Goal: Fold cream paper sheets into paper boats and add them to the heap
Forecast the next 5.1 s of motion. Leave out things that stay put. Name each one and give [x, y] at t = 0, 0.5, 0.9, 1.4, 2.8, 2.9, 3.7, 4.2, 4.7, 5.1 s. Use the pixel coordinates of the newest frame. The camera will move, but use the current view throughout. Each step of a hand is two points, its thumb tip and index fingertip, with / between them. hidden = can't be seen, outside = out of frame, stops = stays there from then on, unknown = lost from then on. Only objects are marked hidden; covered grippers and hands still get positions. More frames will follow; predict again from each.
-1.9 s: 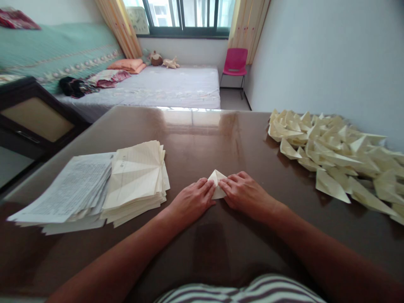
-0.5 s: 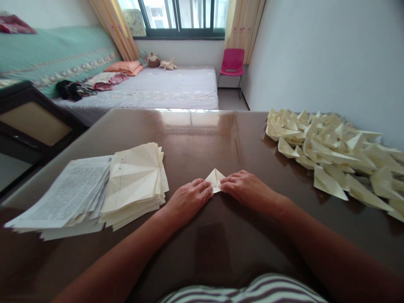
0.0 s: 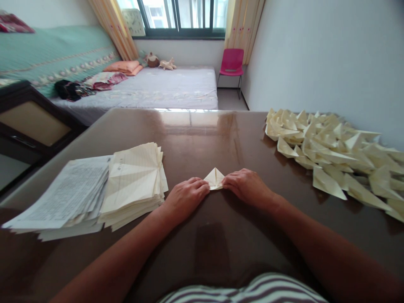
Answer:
left hand: [209, 193]/[210, 192] [207, 190]/[209, 190] [207, 186]/[206, 188] [209, 191]/[212, 188] [214, 194]/[220, 185] [215, 195]/[220, 186] [204, 195]/[209, 186] [202, 192]/[205, 186] [210, 190]/[215, 183] [210, 188]/[214, 181]
right hand: [225, 185]/[226, 190] [224, 188]/[227, 188] [220, 189]/[223, 183] [224, 188]/[218, 189] [227, 177]/[228, 178] [227, 177]/[229, 177] [234, 192]/[231, 190] [230, 189]/[227, 186] [233, 183]/[232, 186] [230, 181]/[230, 183]

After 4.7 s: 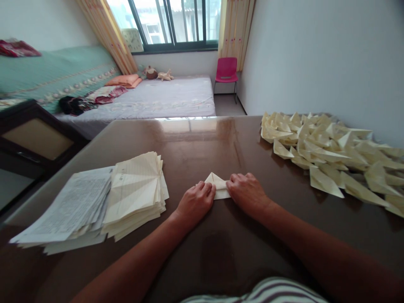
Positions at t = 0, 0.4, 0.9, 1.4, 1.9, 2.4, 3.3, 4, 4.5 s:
folded cream paper sheet: [217, 186] [216, 185] [214, 189] [213, 192] [221, 174] [216, 186] [218, 187] [213, 185] [213, 185]
left hand: [210, 196]/[214, 188] [210, 193]/[214, 186] [210, 189]/[211, 175] [209, 186]/[214, 178] [209, 183]/[204, 174] [210, 195]/[211, 193] [212, 198]/[212, 195] [204, 197]/[193, 196] [198, 182]/[197, 183]
right hand: [232, 187]/[231, 190] [228, 185]/[230, 188] [223, 186]/[226, 188] [224, 186]/[224, 178] [226, 181]/[223, 178] [220, 197]/[216, 186] [229, 178]/[228, 179] [229, 185]/[227, 187] [228, 186]/[227, 188]

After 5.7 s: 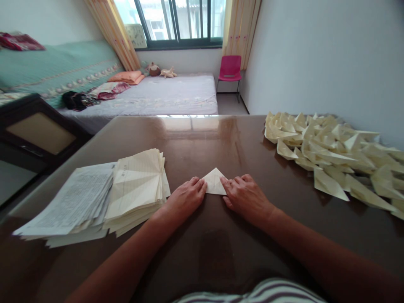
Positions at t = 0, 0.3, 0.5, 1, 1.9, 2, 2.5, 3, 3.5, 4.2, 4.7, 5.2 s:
left hand: [202, 193]/[207, 186] [203, 193]/[206, 188] [204, 197]/[205, 194] [202, 182]/[205, 181] [206, 186]/[211, 178] [213, 194]/[219, 186] [218, 199]/[223, 187] [217, 199]/[222, 188] [206, 197]/[205, 187] [200, 195]/[204, 186] [203, 190]/[198, 193] [202, 189]/[197, 192]
right hand: [227, 194]/[222, 179] [224, 198]/[223, 180] [228, 191]/[228, 190] [227, 180]/[230, 186] [226, 181]/[229, 181] [225, 180]/[229, 180] [226, 180]/[229, 180] [228, 195]/[223, 189] [234, 193]/[232, 193] [230, 194]/[226, 189] [234, 191]/[232, 193] [235, 188]/[234, 191]

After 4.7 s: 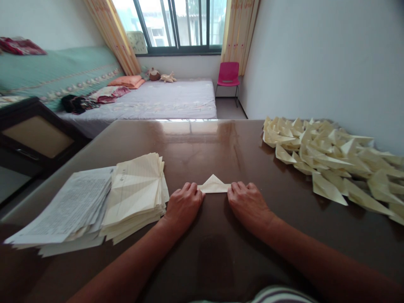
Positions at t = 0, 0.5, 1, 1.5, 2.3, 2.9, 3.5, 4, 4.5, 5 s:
folded cream paper sheet: [213, 185] [213, 185] [214, 185] [216, 185] [210, 197] [212, 206] [211, 203] [215, 197] stops
left hand: [202, 195]/[198, 198] [202, 194]/[196, 197] [205, 192]/[201, 193] [212, 192]/[215, 177] [213, 196]/[211, 188] [214, 202]/[207, 197] [215, 193]/[214, 191] [217, 194]/[219, 192] [217, 194]/[216, 196] [214, 192]/[218, 190]
right hand: [234, 196]/[232, 197] [235, 193]/[234, 196] [225, 190]/[231, 188] [224, 191]/[222, 188] [224, 192]/[223, 190] [222, 196]/[220, 191] [222, 191]/[219, 188] [221, 193]/[221, 194] [221, 194]/[225, 196] [221, 194]/[223, 196]

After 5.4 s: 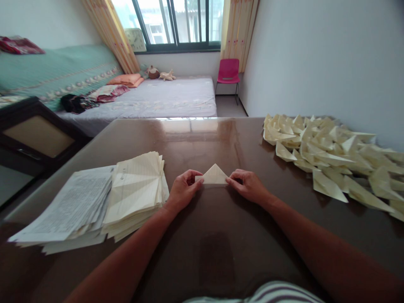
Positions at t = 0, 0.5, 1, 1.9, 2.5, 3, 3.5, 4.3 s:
folded cream paper sheet: [215, 177] [220, 189] [222, 190] [221, 194] [222, 195] [222, 189] stops
left hand: [203, 180]/[202, 177] [213, 187]/[212, 186] [217, 190]/[216, 187] [214, 191]/[215, 194] [217, 193]/[214, 199] [210, 184]/[202, 194] [215, 188]/[211, 189] [208, 193]/[210, 186]
right hand: [228, 180]/[231, 186] [221, 188]/[217, 179] [223, 186]/[219, 183] [219, 192]/[216, 190] [218, 190]/[222, 195] [220, 198]/[215, 180] [222, 191]/[214, 183] [228, 186]/[222, 182]

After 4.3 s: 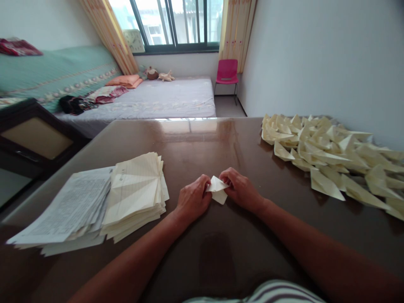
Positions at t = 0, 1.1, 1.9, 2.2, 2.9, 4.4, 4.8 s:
left hand: [207, 193]/[209, 186] [215, 198]/[218, 194] [217, 201]/[221, 195] [213, 196]/[214, 192] [216, 200]/[219, 195] [216, 193]/[213, 195] [216, 186]/[211, 191]
right hand: [226, 186]/[221, 182] [223, 188]/[212, 181] [221, 199]/[211, 181] [218, 211]/[210, 182] [223, 185]/[215, 173] [230, 190]/[227, 190] [224, 181]/[227, 182]

